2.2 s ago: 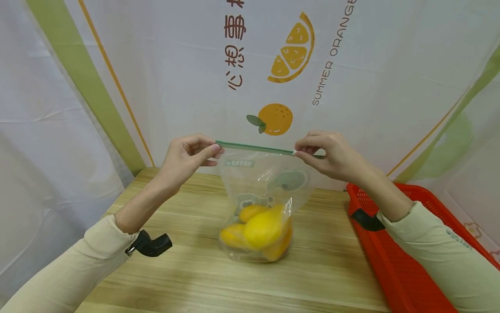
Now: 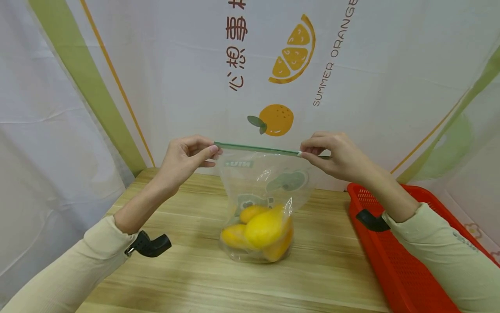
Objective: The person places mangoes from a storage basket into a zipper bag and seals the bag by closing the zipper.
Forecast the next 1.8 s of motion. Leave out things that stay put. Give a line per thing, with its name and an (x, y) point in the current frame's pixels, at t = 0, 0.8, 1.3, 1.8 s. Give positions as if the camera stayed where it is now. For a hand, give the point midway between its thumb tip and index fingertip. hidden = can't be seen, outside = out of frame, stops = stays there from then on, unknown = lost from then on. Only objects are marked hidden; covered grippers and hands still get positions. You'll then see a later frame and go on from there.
right hand: (299, 157) (304, 158) (309, 159) (313, 158)

